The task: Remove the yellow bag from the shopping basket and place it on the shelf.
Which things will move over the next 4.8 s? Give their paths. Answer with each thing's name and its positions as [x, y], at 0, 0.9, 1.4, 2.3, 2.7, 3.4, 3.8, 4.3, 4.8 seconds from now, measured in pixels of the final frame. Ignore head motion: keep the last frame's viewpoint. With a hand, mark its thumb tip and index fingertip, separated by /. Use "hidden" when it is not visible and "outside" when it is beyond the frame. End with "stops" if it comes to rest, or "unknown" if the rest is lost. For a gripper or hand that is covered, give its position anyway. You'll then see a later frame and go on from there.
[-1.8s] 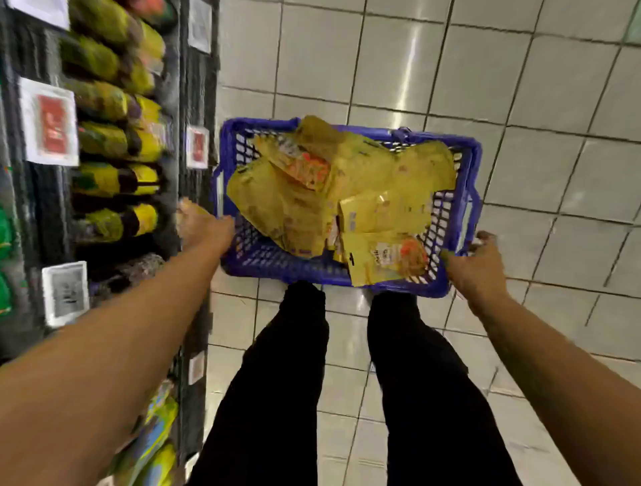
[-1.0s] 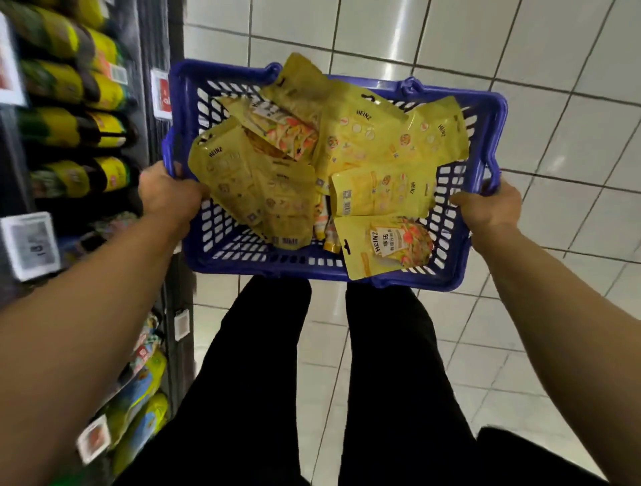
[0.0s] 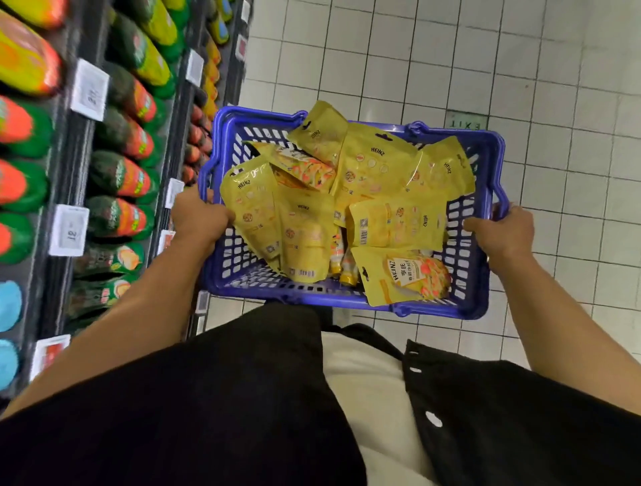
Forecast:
blue shopping basket: [353, 210] outside outside outside outside outside outside outside outside
left hand: [230, 223]/[220, 208] outside outside outside outside outside outside outside outside
right hand: [462, 223]/[480, 215] outside outside outside outside outside outside outside outside

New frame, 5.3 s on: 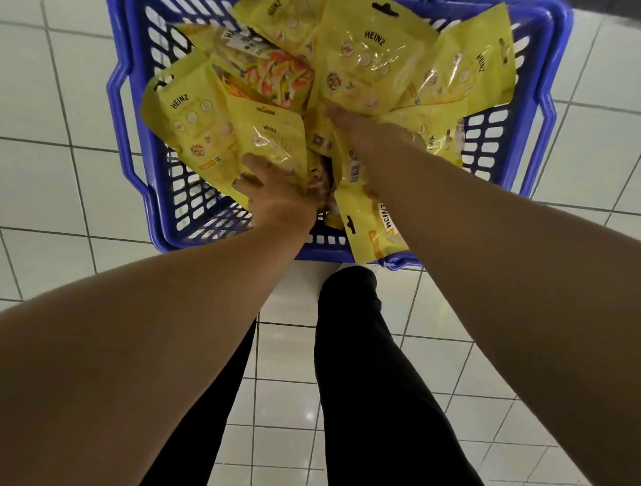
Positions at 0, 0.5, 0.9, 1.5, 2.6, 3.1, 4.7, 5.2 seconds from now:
yellow Heinz pouch: [411, 135] [452, 154] hidden hidden hidden hidden hidden hidden
yellow Heinz pouch: [268, 145] [256, 161] hidden hidden hidden hidden hidden hidden
left hand: [323, 189]/[249, 155] [279, 221]/[276, 189] unknown
right hand: [328, 99]/[410, 144] [417, 193]/[413, 166] unknown

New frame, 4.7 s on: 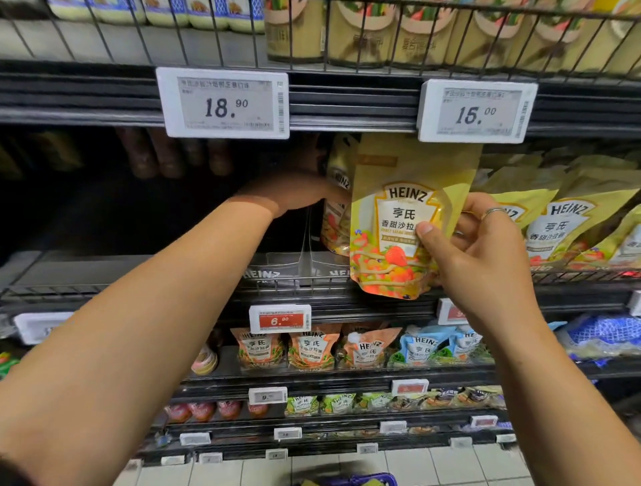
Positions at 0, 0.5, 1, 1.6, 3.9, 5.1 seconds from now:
yellow Heinz pouch: [403, 215] [360, 190] [347, 182] [346, 180] [336, 151] [358, 181]
right hand: [418, 224]/[430, 205] [384, 184]/[392, 203] [366, 182]/[389, 165] [356, 183]/[373, 158] [355, 146]/[375, 129] [431, 306]/[435, 288]

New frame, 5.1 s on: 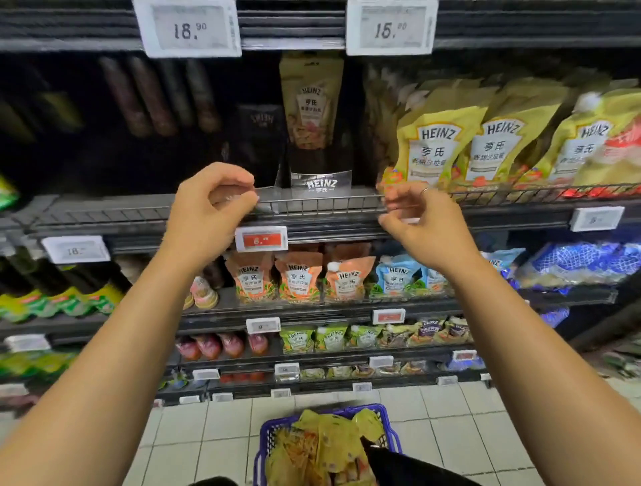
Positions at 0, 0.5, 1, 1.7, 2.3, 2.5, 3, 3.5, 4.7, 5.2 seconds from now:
yellow Heinz pouch: [283, 466] [283, 466] [283, 466] [278, 469] [289, 480] [296, 484] [321, 443] [352, 377] [258, 203] [298, 126]
yellow Heinz pouch: hidden outside outside outside outside outside [371, 447] [382, 389] [312, 216] [360, 178]
left hand: [254, 197]/[256, 181] [265, 442]/[261, 431] outside [295, 479]/outside [300, 485]/outside outside [324, 456]/[323, 448] [365, 385]/[353, 369] [268, 211]/[279, 205] [299, 122]/[291, 129]
right hand: [382, 216]/[386, 201] [416, 395]/[421, 372] [370, 485]/[380, 476] outside/[367, 479] outside outside [363, 465]/[360, 455] [375, 399]/[358, 397] [328, 232]/[322, 220] [376, 182]/[367, 182]

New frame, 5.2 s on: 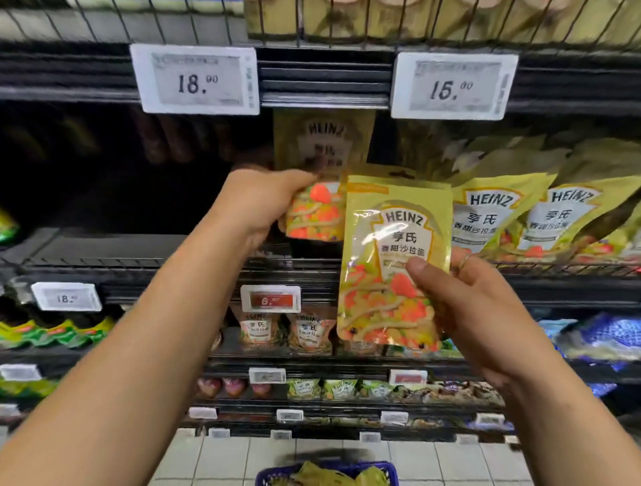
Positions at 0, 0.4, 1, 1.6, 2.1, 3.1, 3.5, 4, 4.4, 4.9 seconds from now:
yellow Heinz pouch: [320, 170] [349, 143] [308, 166] [376, 135] [324, 135] hidden hidden hidden hidden hidden
yellow Heinz pouch: [394, 261] [382, 248] [364, 174] [331, 168] [354, 184] [332, 199] stops
left hand: [322, 173]/[312, 180] [352, 166]/[348, 153] [311, 189]/[313, 176] [325, 205]/[317, 170] [323, 201]/[311, 174] [246, 334]/[244, 326] outside/[277, 485] outside outside outside
right hand: [414, 265]/[400, 255] [397, 250]/[387, 243] [365, 182]/[384, 188] [348, 195]/[363, 165] [359, 203]/[387, 183] [413, 355]/[422, 339] [436, 480]/[442, 476] outside outside outside

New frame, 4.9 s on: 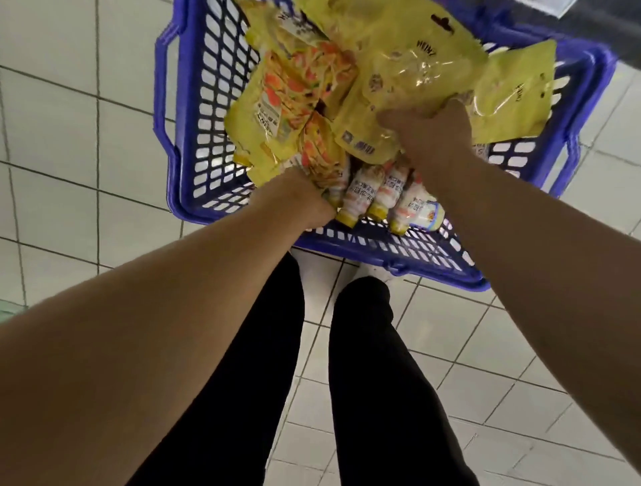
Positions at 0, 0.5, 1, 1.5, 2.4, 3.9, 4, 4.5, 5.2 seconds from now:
yellow Heinz pouch: [409, 80] [445, 119] [461, 152] hidden hidden hidden hidden hidden hidden
yellow Heinz pouch: [316, 155] [317, 143] [332, 154] hidden hidden hidden hidden hidden hidden
left hand: [321, 205]/[299, 191] [367, 175]/[305, 151] [331, 179]/[324, 143] unknown
right hand: [374, 104]/[421, 101] [412, 147]/[432, 143] [423, 170]/[428, 164] unknown

